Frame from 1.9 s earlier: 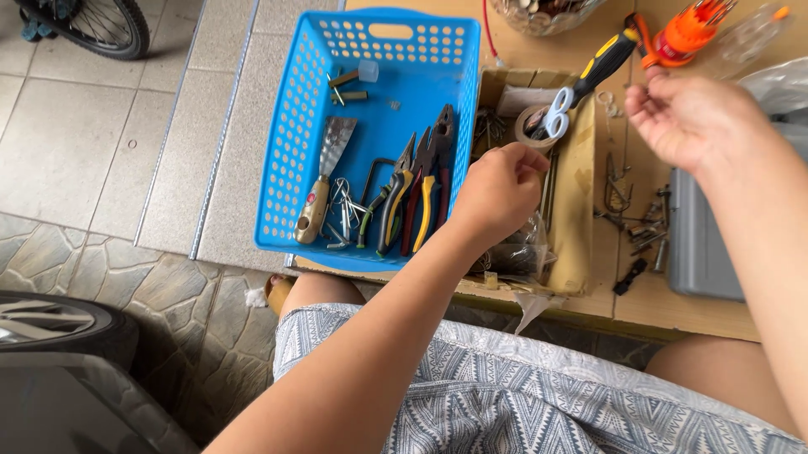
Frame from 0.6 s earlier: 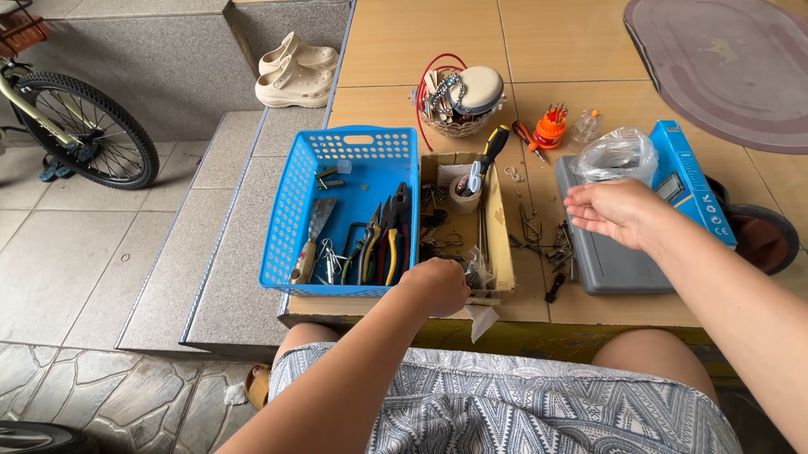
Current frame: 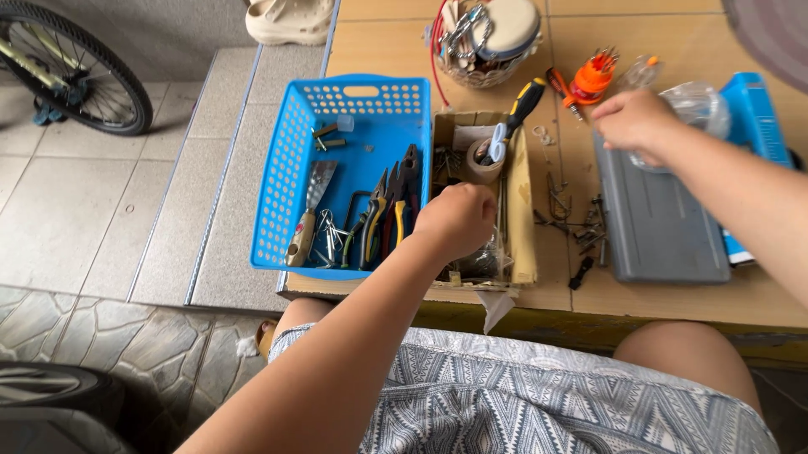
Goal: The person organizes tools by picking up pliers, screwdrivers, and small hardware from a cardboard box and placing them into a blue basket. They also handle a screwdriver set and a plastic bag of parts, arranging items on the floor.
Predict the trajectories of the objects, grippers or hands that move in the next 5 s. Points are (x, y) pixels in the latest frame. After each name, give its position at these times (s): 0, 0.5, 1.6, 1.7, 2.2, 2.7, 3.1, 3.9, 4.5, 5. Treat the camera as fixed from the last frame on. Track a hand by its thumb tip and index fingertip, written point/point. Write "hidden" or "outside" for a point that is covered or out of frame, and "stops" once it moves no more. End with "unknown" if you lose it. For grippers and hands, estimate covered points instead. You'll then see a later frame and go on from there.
orange and black screwdriver handle: (564, 92) (566, 88) (583, 110) (585, 118) (522, 136) (484, 140) (506, 81) (450, 123) (451, 141) (458, 142)
orange screwdriver bit holder: (592, 79) (592, 79) (592, 79) (592, 79) (592, 79) (595, 96) (579, 113) (522, 229) (528, 272) (542, 292)
left hand: (487, 207)/(487, 215) (484, 194)/(491, 198) (574, 121)/(558, 124) (574, 125)/(564, 142) (511, 141)/(521, 163) (514, 167)/(494, 166) (554, 132)/(514, 104) (543, 213)/(491, 140) (541, 245)/(469, 179) (552, 250)/(473, 182)
right hand: (602, 128)/(593, 121) (583, 129)/(571, 112) (625, 84)/(617, 91) (621, 89)/(611, 99) (614, 73)/(626, 77) (608, 96)/(622, 98) (607, 118)/(609, 99) (566, 106)/(561, 56) (576, 153)/(582, 52) (596, 140)/(612, 6)

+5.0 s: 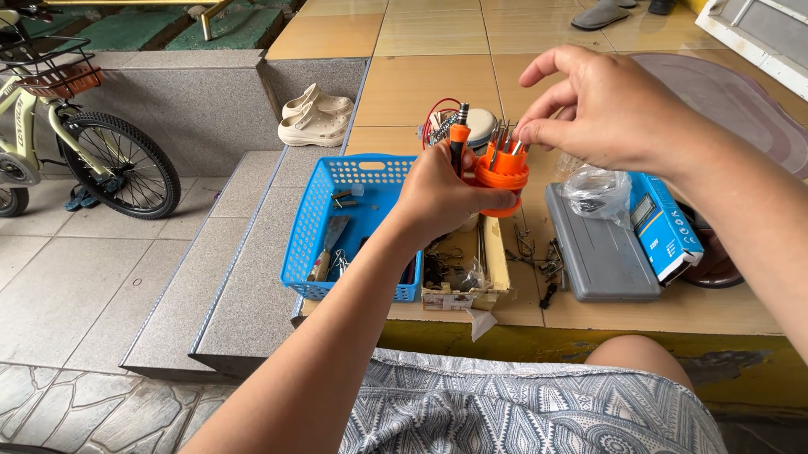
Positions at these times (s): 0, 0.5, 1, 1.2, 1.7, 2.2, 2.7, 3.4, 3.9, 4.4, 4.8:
orange and black screwdriver handle: (458, 144) (462, 152) (543, 31) (620, 100) (539, 124) (474, 147) (489, 138) (494, 127) (489, 107) (491, 113) (478, 117)
orange screwdriver bit holder: (501, 179) (498, 186) (491, 175) (485, 179) (471, 172) (477, 185) (492, 185) (500, 177) (485, 150) (483, 154) (474, 156)
small metal screwdriver bit: hidden hidden hidden hidden hidden hidden (504, 141) (526, 74) (500, 140) (488, 148) hidden
left hand: (510, 205)/(465, 171) (511, 211)/(478, 176) (508, 208)/(478, 155) (503, 210)/(478, 148) (489, 197)/(467, 143) (493, 209)/(466, 158) (497, 196)/(501, 177) (521, 195)/(504, 153) (513, 173)/(464, 127) (514, 169)/(449, 128) (504, 170)/(439, 133)
right hand: (522, 131)/(524, 82) (497, 112)/(488, 69) outside (599, 60)/(571, 74) (539, 147)/(543, 120) (531, 116)/(520, 105) (509, 139)/(504, 143) (533, 49)/(531, 60) (505, 127)/(512, 132) (494, 135)/(507, 136) (509, 161)/(489, 147)

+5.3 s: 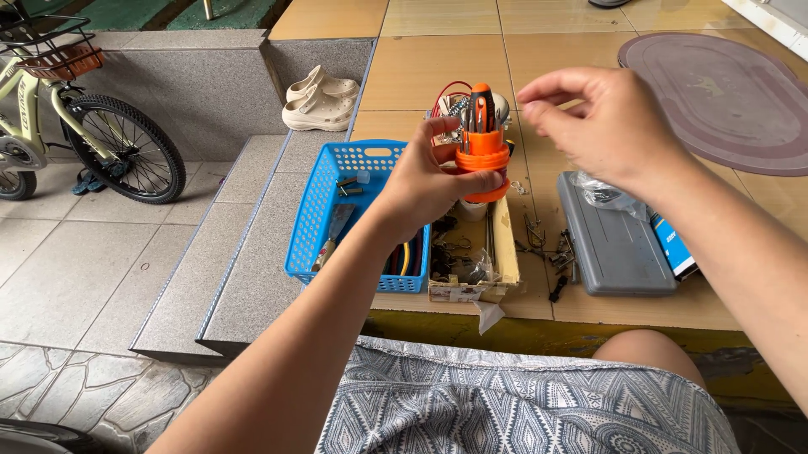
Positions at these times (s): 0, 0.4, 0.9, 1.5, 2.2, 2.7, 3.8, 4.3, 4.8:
orange and black screwdriver handle: (481, 108) (495, 111) (483, 103) (494, 104) (492, 91) (506, 104) (505, 76) (505, 85) (512, 90)
orange screwdriver bit holder: (484, 164) (489, 165) (475, 148) (478, 146) (496, 151) (503, 166) (493, 127) (496, 149) (506, 148)
small metal screwdriver bit: hidden (518, 85) (497, 137) (498, 145) hidden hidden hidden hidden hidden
left hand: (496, 177)/(458, 122) (507, 183)/(466, 122) (504, 171)/(442, 130) (506, 174)/(447, 128) (507, 161)/(473, 117) (514, 185)/(486, 133) (524, 145)/(458, 101) (507, 156)/(478, 113) (528, 171)/(523, 146)
right hand: (531, 116)/(526, 104) (533, 74)/(521, 74) (503, 123)/(510, 121) (504, 132)/(513, 133) (546, 113)/(532, 105) (527, 109)/(519, 110) (529, 117)/(524, 112) (521, 143)/(500, 110) (525, 134)/(517, 90)

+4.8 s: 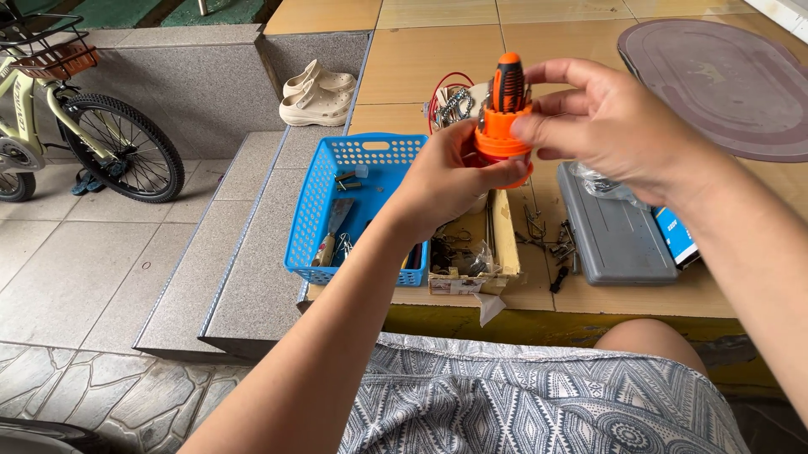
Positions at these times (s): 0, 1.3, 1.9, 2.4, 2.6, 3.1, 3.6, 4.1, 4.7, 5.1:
orange and black screwdriver handle: (509, 83) (511, 59) (509, 65) (501, 62) (506, 56) (527, 75) (517, 44) (523, 50) (510, 66) (520, 67)
orange screwdriver bit holder: (504, 143) (499, 120) (501, 128) (497, 129) (504, 124) (517, 141) (506, 106) (505, 109) (510, 134) (516, 140)
small metal screwdriver bit: hidden hidden hidden hidden hidden (574, 35) (529, 90) (530, 98) hidden hidden
left hand: (526, 165)/(521, 140) (532, 140)/(471, 117) (520, 148)/(514, 124) (509, 147)/(512, 125) (517, 145)/(518, 126) (534, 165)/(528, 137) (542, 130)/(479, 100) (540, 134)/(479, 101) (520, 153)/(521, 133) (523, 153)/(536, 132)
right hand: (523, 127)/(514, 83) (525, 84)/(535, 81) (576, 67)/(563, 55) (536, 95)/(531, 94) (546, 87)/(536, 82) (588, 12)/(587, 28) (539, 69)/(541, 69) (538, 76)/(546, 75) (574, 61)/(560, 50) (544, 69)/(537, 61)

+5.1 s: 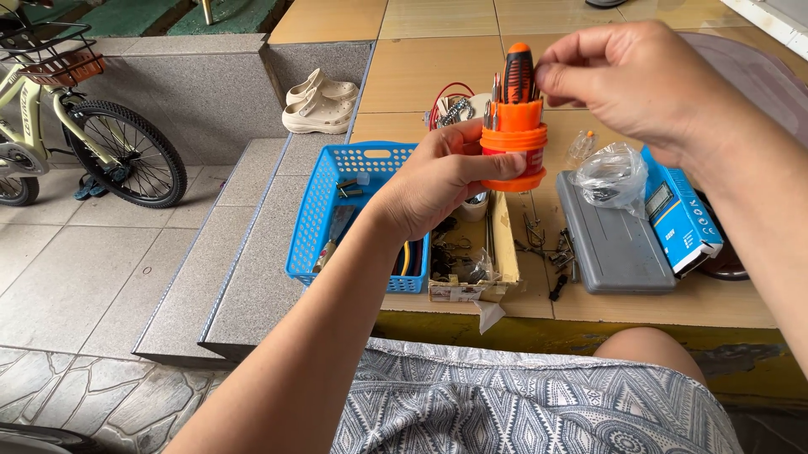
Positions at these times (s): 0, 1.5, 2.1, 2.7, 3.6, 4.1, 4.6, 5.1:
orange and black screwdriver handle: (518, 73) (509, 47) (543, 66) (540, 72) (535, 57) (535, 84) (530, 75) (533, 97)
orange screwdriver bit holder: (514, 145) (489, 108) (506, 125) (512, 121) (503, 123) (508, 138) (502, 130) (497, 138)
left hand: (521, 158)/(534, 137) (517, 134)/(462, 99) (517, 151)/(470, 114) (530, 147)/(481, 108) (526, 142)/(473, 105) (533, 162)/(480, 130) (528, 150)/(472, 115) (525, 163)/(481, 114)
right hand: (541, 76)/(535, 68) (548, 90)/(535, 74) (514, 70)/(524, 69) (525, 54)/(536, 67) (533, 72)/(550, 60) (545, 26)/(539, 41) (535, 73)/(546, 56) (543, 51)/(541, 55)

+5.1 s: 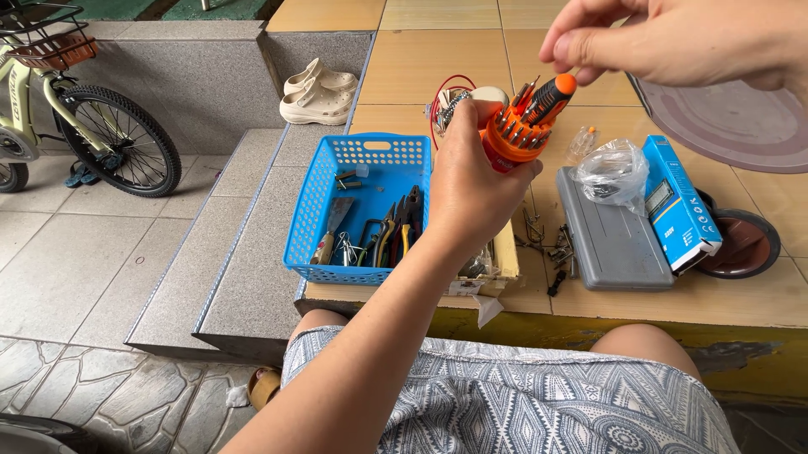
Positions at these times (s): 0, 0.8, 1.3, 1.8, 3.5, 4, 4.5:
orange and black screwdriver handle: (550, 98) (635, 61) hidden hidden (662, 122) (669, 88) (583, 57)
orange screwdriver bit holder: (513, 139) (513, 131) (516, 128) (513, 134) (524, 129) (526, 132) (535, 148)
left hand: (540, 164)/(496, 114) (536, 163)/(496, 109) (527, 153)/(499, 100) (533, 163)/(495, 116) (545, 159)/(517, 116) (545, 166)/(518, 116) (553, 179)/(521, 126)
right hand: (562, 53)/(558, 57) outside/(619, 21) (536, 167)/(545, 163) (554, 150)/(534, 139) (558, 108)/(569, 94) (609, 41)/(595, 50) (580, 2)/(578, 26)

